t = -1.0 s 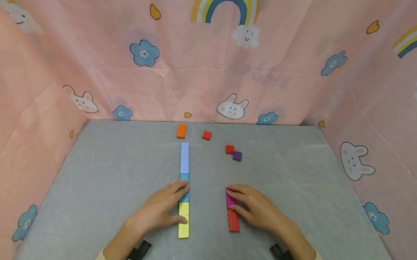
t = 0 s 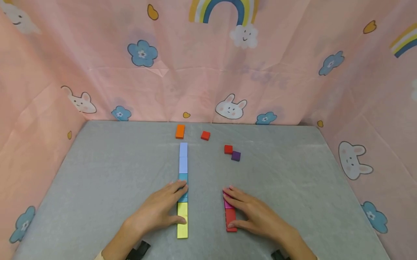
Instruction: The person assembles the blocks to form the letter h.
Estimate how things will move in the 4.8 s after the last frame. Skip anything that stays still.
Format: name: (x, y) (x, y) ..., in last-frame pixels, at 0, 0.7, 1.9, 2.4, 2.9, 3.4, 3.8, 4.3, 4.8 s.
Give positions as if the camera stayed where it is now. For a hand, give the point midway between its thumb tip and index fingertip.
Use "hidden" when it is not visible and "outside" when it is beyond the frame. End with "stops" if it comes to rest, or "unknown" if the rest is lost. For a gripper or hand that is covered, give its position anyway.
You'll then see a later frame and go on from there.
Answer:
purple square block: (236, 155) (236, 155) (236, 155) (235, 158) (234, 162) (231, 165) (227, 172) (225, 182) (225, 184)
right hand: (230, 209) (227, 208) (238, 158) (238, 158) (238, 160) (236, 166) (231, 172) (229, 182) (230, 184)

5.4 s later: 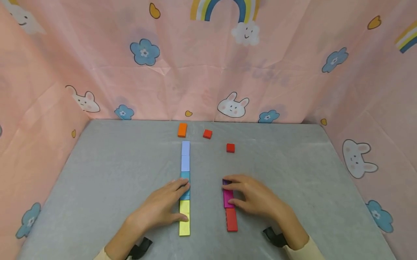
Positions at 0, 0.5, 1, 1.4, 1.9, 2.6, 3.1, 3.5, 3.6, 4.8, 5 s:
right hand: (232, 194) (232, 207) (231, 207) (231, 206) (230, 207) (231, 204) unknown

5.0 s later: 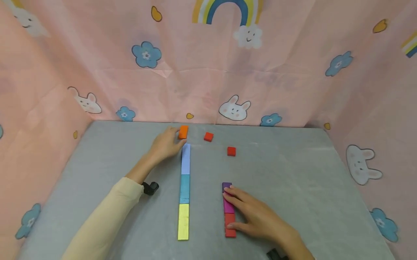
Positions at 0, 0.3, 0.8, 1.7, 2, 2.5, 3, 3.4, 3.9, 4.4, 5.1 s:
orange rectangular block: (183, 132) (183, 132) (184, 131) (182, 130) (185, 133) (197, 156) (200, 168) (200, 173) (201, 176) stops
left hand: (189, 135) (189, 135) (192, 130) (190, 130) (193, 132) (208, 156) (211, 168) (211, 173) (211, 175) stops

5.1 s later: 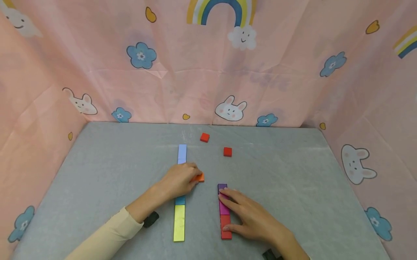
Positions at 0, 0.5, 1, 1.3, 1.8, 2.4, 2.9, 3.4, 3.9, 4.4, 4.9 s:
red square block: (205, 137) (205, 137) (205, 137) (205, 137) (206, 137) (206, 143) (206, 147) (206, 149) (209, 164) (210, 175) (209, 176)
left hand: (206, 177) (208, 176) (211, 160) (211, 148) (215, 138) (216, 144) (214, 148) (216, 150) (218, 164) (219, 177) (219, 177)

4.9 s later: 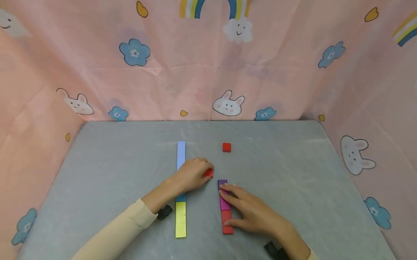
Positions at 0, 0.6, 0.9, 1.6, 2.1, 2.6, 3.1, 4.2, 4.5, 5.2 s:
red square block: (227, 147) (227, 147) (227, 147) (227, 147) (227, 147) (227, 147) hidden (225, 147) (223, 154) (224, 172)
left hand: (218, 173) (217, 173) (217, 173) (217, 173) (220, 171) (237, 156) (235, 152) (229, 153) (228, 155) (228, 172)

